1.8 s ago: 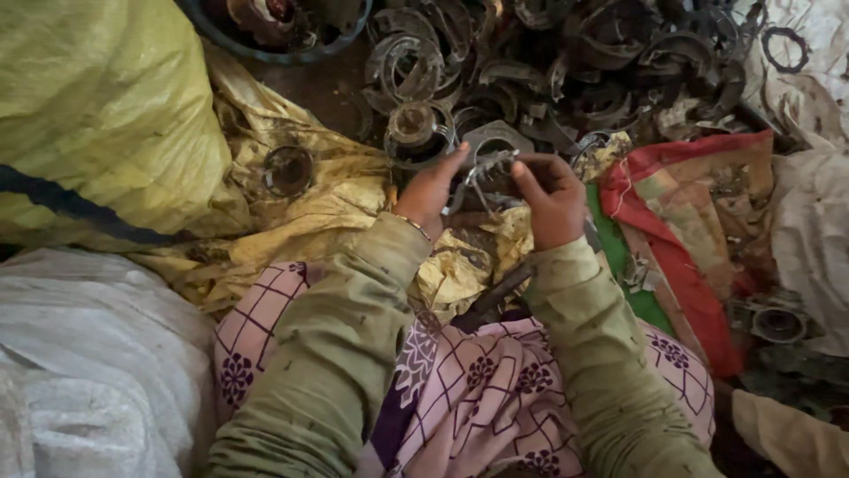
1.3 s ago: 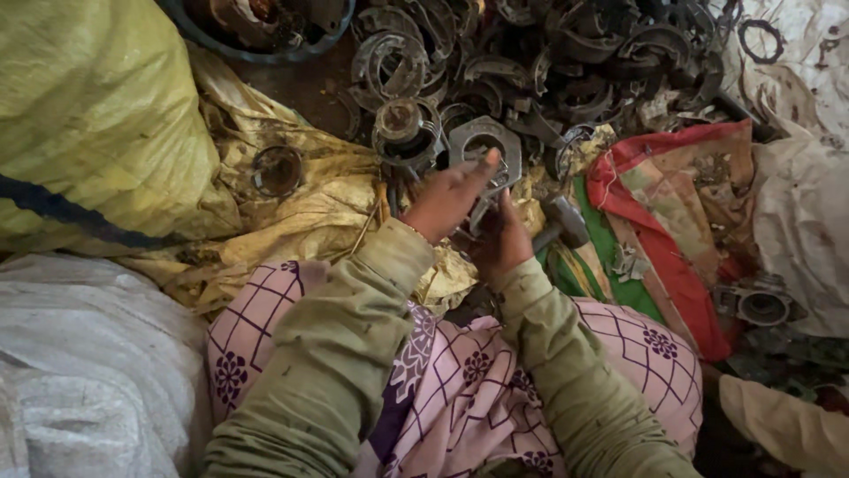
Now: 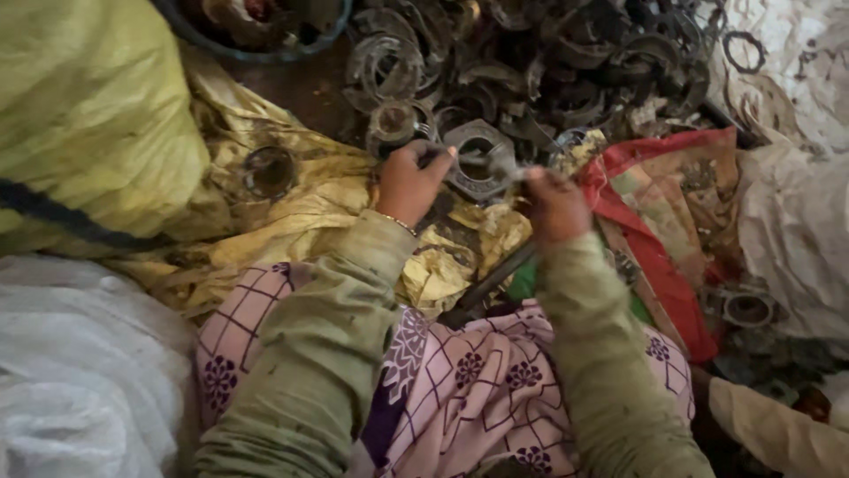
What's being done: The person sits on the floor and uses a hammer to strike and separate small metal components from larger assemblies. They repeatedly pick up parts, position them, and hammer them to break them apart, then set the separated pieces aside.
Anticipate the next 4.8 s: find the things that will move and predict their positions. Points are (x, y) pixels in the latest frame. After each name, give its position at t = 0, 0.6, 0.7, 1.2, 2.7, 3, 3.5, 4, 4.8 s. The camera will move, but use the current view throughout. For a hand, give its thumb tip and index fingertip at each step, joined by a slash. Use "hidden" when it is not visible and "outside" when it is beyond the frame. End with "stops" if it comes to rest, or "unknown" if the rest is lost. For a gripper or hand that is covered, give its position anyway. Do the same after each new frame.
small square metal part with a pin: (505, 169) (537, 174) (503, 192) (445, 189) (445, 177) (469, 187) (502, 230) (508, 227) (507, 225)
left hand: (452, 152)/(445, 156) (466, 166)/(457, 170) (461, 169)/(444, 168) (439, 140)/(457, 162) (428, 128)/(450, 140) (457, 141)/(485, 151) (510, 195)/(522, 214) (504, 188)/(519, 206) (500, 218)/(498, 213)
right hand: (538, 175)/(530, 173) (552, 208)/(541, 210) (520, 207)/(515, 213) (470, 232)/(472, 210) (556, 243)/(550, 236) (522, 250)/(514, 251) (493, 264)/(511, 245) (523, 254)/(528, 246) (536, 240)/(528, 243)

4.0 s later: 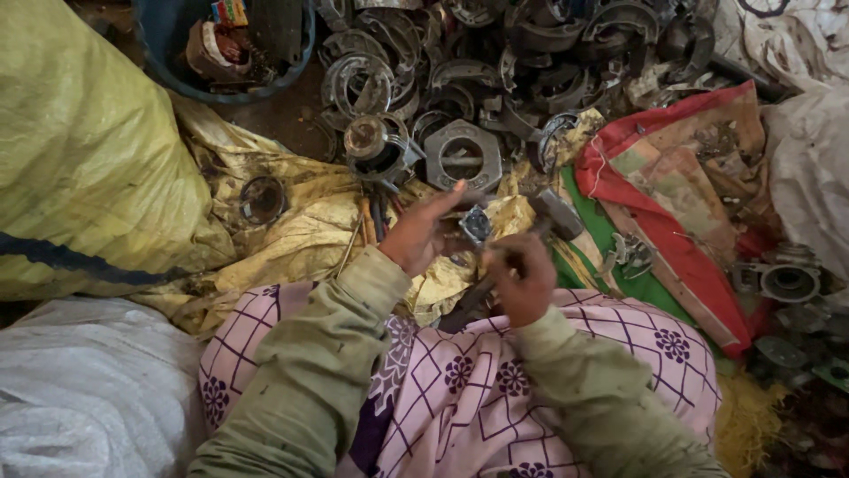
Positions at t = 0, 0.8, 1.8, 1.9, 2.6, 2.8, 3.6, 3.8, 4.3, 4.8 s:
small square metal part with a pin: (475, 224) (482, 222) (460, 227) (458, 227) (481, 183) (471, 162) (458, 164) stops
hammer with a dark handle: (537, 232) (537, 232) (537, 232) (537, 232) (537, 232) (537, 232) (537, 232) (530, 237) (533, 232) (547, 210)
left hand: (454, 185)/(480, 202) (465, 216)/(466, 211) (449, 220)/(454, 205) (448, 219)/(452, 203) (419, 180)/(415, 165) (423, 178)/(419, 164) (406, 164)/(404, 157) (396, 160)/(391, 150) (367, 147)/(363, 140) (339, 149)/(340, 142)
right hand: (493, 251)/(498, 242) (515, 234)/(508, 238) (485, 251)/(486, 237) (484, 252)/(485, 239) (501, 208)/(505, 197) (493, 184)/(493, 176) (515, 214)/(531, 206) (485, 247)/(521, 231) (530, 238)/(516, 248) (507, 281)/(524, 271)

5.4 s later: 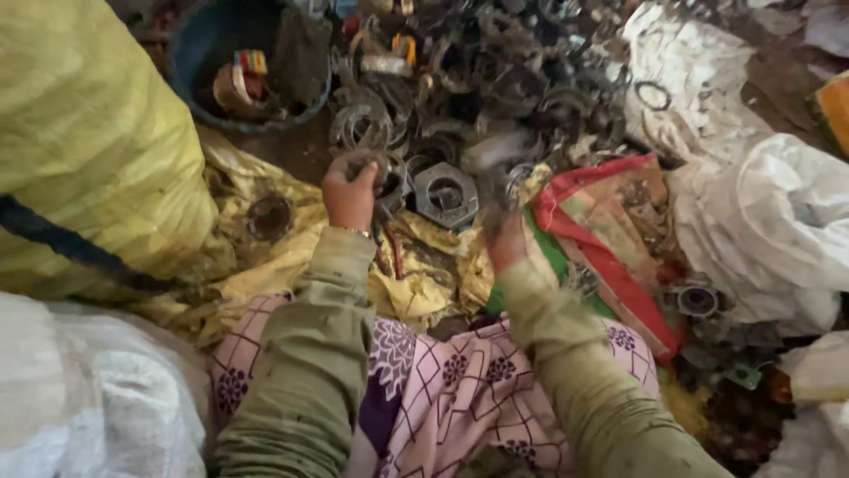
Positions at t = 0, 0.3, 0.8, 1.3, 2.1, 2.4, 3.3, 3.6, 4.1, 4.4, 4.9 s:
small square metal part with a pin: (447, 197) (447, 197) (447, 197) (447, 197) (447, 197) (456, 196) (583, 277) (617, 431) outside outside (416, 387)
hammer with a dark handle: (500, 177) (491, 227) (782, 145) (476, 212) (509, 293) stops
left hand: (372, 163)/(371, 157) (369, 158)/(364, 149) (386, 164)/(383, 155) (372, 169)/(370, 159) (415, 178)/(415, 175) (414, 174)/(414, 174) (518, 303)/(516, 279) outside outside outside outside
right hand: (484, 215)/(502, 201) (484, 263)/(497, 268) (757, 154)/(720, 157) (471, 233)/(478, 258) (472, 216)/(479, 188) (462, 195)/(465, 186) (646, 337)/(628, 342) outside outside outside (449, 433)/(430, 396)

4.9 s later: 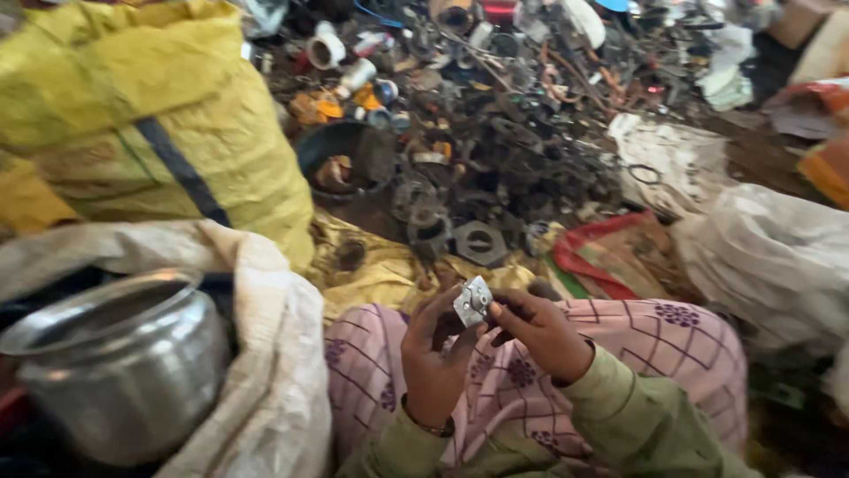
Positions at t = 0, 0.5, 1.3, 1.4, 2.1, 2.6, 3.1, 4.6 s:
small square metal part with a pin: (472, 301) (511, 299) (507, 257) (510, 254) (516, 264) (517, 264) (521, 265) (512, 271)
left hand: (480, 325)/(460, 288) (528, 314)/(504, 281) (520, 249)/(509, 235) (524, 240)/(510, 228) (526, 259)/(515, 230) (528, 260)/(507, 246) (531, 263)/(512, 250) (532, 257)/(521, 231)
right hand: (498, 308)/(483, 298) (536, 303)/(525, 304) (520, 271)/(522, 278) (525, 263)/(526, 270) (531, 263)/(529, 270) (536, 260)/(534, 268) (538, 254)/(535, 264) (528, 264)/(519, 263)

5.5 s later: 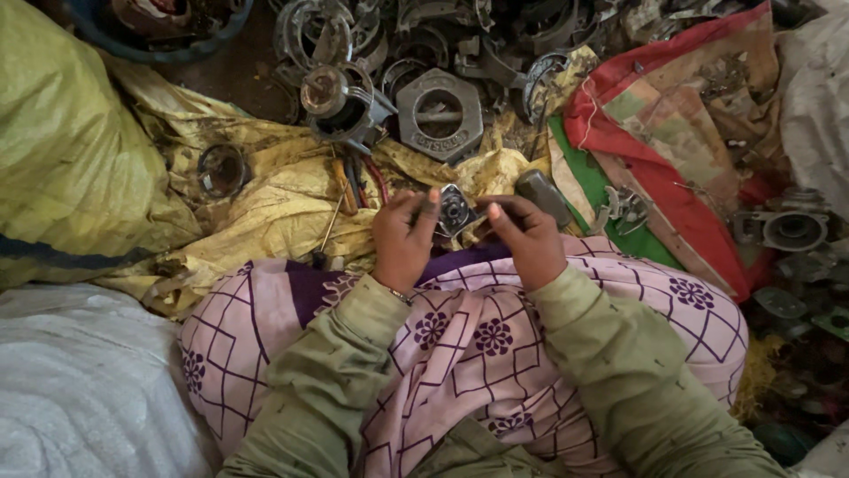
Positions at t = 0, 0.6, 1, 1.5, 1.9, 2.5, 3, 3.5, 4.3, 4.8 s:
small square metal part with a pin: (454, 210) (439, 202) (455, 109) (447, 115) stops
hammer with a dark handle: (540, 200) (540, 200) (536, 202) (531, 203) (507, 237) (479, 266) (476, 254) (507, 244) (632, 154) (544, 54)
left hand: (438, 193)/(434, 206) (420, 187)/(419, 188) (393, 170)/(403, 168) (383, 167)/(392, 166) (372, 170)/(378, 165) (372, 214)/(377, 220) (454, 317)/(446, 303) (380, 269)/(376, 254) (283, 171)/(292, 169) (304, 163)/(311, 163)
right hand: (492, 210)/(483, 201) (471, 230)/(469, 214) (457, 134)/(465, 123) (487, 178)/(494, 177) (483, 217)/(478, 229) (490, 218)/(484, 234) (474, 208)/(464, 225) (507, 207)/(496, 206) (572, 241)/(585, 211) (486, 147)/(520, 113)

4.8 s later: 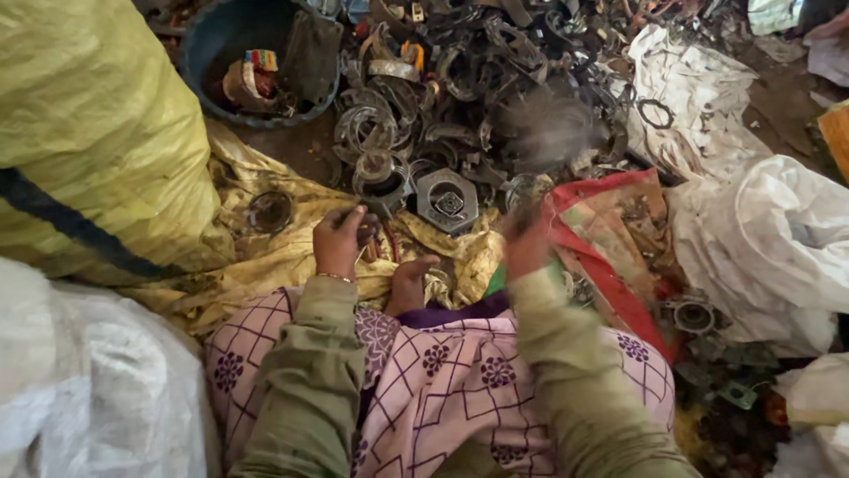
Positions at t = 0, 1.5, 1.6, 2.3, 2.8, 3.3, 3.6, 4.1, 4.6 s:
hammer with a dark handle: (541, 162) (500, 221) (535, 210) (473, 209) (623, 191) (547, 161) (490, 225) (755, 166) (505, 222)
left hand: (359, 211)/(362, 212) (371, 216)/(373, 217) (372, 213)/(376, 216) (383, 212)/(386, 216) (381, 209)/(384, 212) (387, 211)/(391, 217) (383, 215)/(385, 218) (389, 214)/(391, 218) (384, 220)/(384, 224)
right hand: (495, 216)/(521, 196) (502, 251)/(495, 270) (536, 246)/(522, 269) (469, 225)/(486, 240) (613, 227)/(579, 237) (507, 208)/(518, 223) (501, 251)/(495, 281) (824, 170)/(735, 174) (506, 243)/(499, 258)

